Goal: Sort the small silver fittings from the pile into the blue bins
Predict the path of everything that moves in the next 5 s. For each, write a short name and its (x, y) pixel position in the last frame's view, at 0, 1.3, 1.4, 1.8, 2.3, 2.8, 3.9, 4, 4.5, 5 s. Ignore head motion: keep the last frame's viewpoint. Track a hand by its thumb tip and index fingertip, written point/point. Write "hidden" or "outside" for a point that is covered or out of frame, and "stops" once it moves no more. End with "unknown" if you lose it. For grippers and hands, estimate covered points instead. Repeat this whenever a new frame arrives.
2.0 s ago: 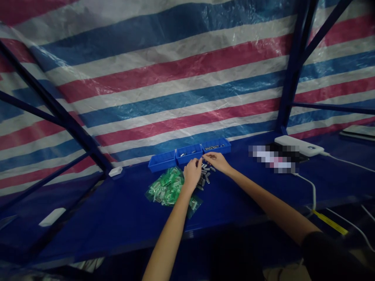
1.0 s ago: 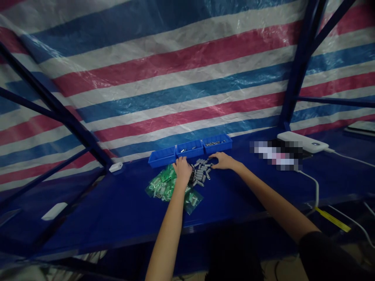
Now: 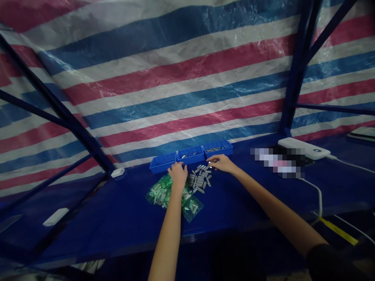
small silver fitting: (209, 163) (195, 158) (196, 160) (199, 159) (199, 160) (198, 161) (204, 159) (203, 159) hidden hidden
left hand: (186, 165)/(185, 164) (181, 172)/(180, 168) (181, 172)/(178, 167) (187, 172)/(183, 165) (186, 173)/(187, 168) (192, 160)/(193, 159) (202, 170)/(201, 170) stops
right hand: (209, 165)/(206, 162) (196, 159)/(195, 156) (196, 162)/(195, 159) (200, 160)/(198, 158) (201, 161)/(198, 160) (199, 161)/(196, 161) (203, 158)/(203, 159) (203, 158)/(203, 159) (200, 155)/(197, 151) (203, 159)/(201, 158)

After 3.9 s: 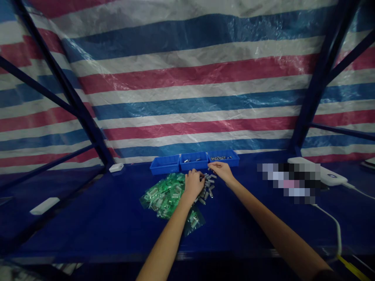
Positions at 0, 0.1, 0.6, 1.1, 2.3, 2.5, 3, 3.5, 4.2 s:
small silver fitting: hidden hidden hidden hidden hidden hidden hidden (212, 176) (202, 166)
left hand: (205, 178)/(204, 177) (203, 178)/(203, 176) (204, 178)/(200, 176) (204, 180)/(202, 178) (213, 176)/(209, 170) (218, 186)/(213, 177) (210, 178)/(207, 175) (208, 177)/(207, 176) (200, 163)/(203, 172)
right hand: (208, 165)/(208, 166) (208, 166)/(207, 167) (206, 161)/(203, 158) (208, 166)/(205, 165) (207, 164)/(207, 166) (209, 165)/(209, 166) (208, 160)/(205, 154) (214, 177)/(212, 176) (202, 170)/(201, 166)

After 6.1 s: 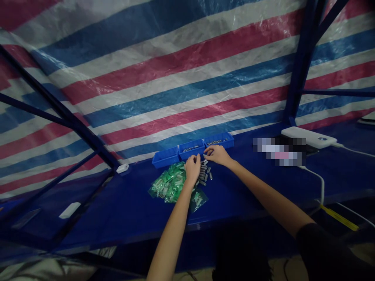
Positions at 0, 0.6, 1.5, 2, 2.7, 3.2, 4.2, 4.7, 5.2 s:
small silver fitting: hidden hidden hidden hidden (198, 164) (198, 154) (204, 152) hidden hidden
left hand: (199, 155)/(199, 162) (197, 153)/(203, 160) (199, 158)/(199, 157) (202, 163)/(202, 161) (203, 163)/(202, 165) (198, 154)/(200, 155) (195, 163)/(195, 162) (194, 160)/(195, 155) (197, 154)/(196, 151)
right hand: (206, 157)/(205, 154) (200, 154)/(198, 151) (203, 149)/(203, 148) (206, 151)/(205, 151) (202, 150)/(200, 145) (200, 155)/(199, 155) (204, 151)/(203, 151) (200, 155)/(197, 152) (197, 157)/(195, 152)

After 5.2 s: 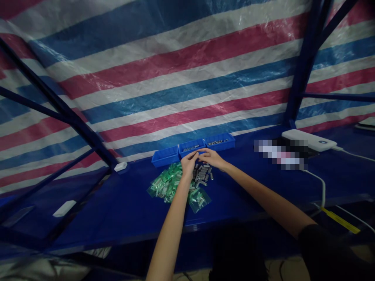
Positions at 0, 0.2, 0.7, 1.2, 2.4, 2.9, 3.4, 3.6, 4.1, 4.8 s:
small silver fitting: (197, 155) (199, 154) (204, 150) (204, 150) hidden hidden hidden hidden hidden hidden
small silver fitting: hidden hidden hidden hidden hidden (191, 162) (194, 160) (194, 158) (198, 152) (197, 152)
left hand: (198, 153)/(197, 150) (198, 152)/(196, 149) (205, 156)/(204, 155) (207, 164)/(208, 161) (203, 163)/(204, 164) (192, 161)/(192, 161) (196, 159)/(196, 159) (197, 156)/(197, 158) (198, 151)/(199, 159) (195, 151)/(198, 159)
right hand: (198, 156)/(196, 152) (199, 159)/(197, 152) (204, 148)/(203, 149) (205, 148)/(204, 150) (204, 152)/(201, 150) (202, 165)/(202, 163) (202, 165)/(201, 162) (203, 164)/(202, 161) (201, 153)/(200, 152) (200, 155)/(197, 152)

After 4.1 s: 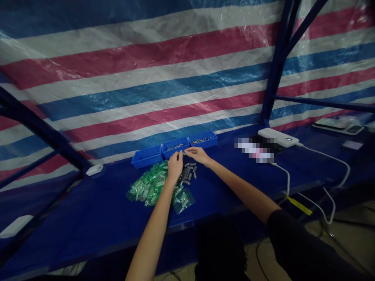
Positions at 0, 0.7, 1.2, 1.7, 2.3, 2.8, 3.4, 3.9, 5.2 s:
small silver fitting: (182, 152) (180, 153) (190, 149) (189, 149) hidden hidden hidden hidden hidden
small silver fitting: hidden hidden hidden hidden hidden (176, 160) (179, 156) (186, 155) (188, 150)
left hand: (182, 151)/(183, 159) (179, 151)/(181, 159) (192, 160)/(190, 160) (186, 159)/(186, 161) (181, 161)/(180, 161) (178, 159)/(179, 160) (183, 153)/(183, 161) (183, 152)/(185, 160) (174, 161)/(172, 162)
right hand: (185, 153)/(184, 152) (183, 155)/(181, 152) (190, 147)/(189, 148) (190, 147)/(188, 148) (184, 149)/(182, 144) (194, 165)/(194, 162) (188, 154)/(187, 153) (185, 156)/(185, 154) (188, 148)/(187, 151)

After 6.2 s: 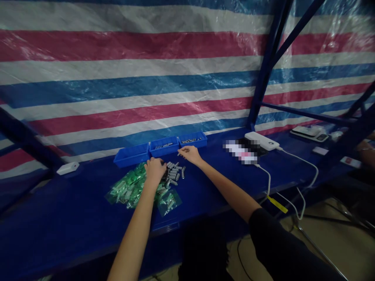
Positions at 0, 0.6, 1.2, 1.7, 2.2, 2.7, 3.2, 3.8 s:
small silver fitting: hidden hidden hidden (165, 160) (164, 160) (172, 153) (175, 152) hidden
left hand: (165, 163)/(163, 161) (171, 163)/(171, 161) (160, 163)/(162, 160) (167, 163)/(167, 159) (166, 160)/(167, 156) (171, 151)/(170, 149) (173, 156)/(173, 155) (174, 163)/(174, 164)
right hand: (178, 151)/(179, 153) (181, 152)/(181, 152) (178, 156)/(173, 155) (177, 158)/(172, 157) (176, 159)/(172, 157) (171, 157)/(170, 155) (175, 151)/(175, 152) (175, 149)/(173, 143)

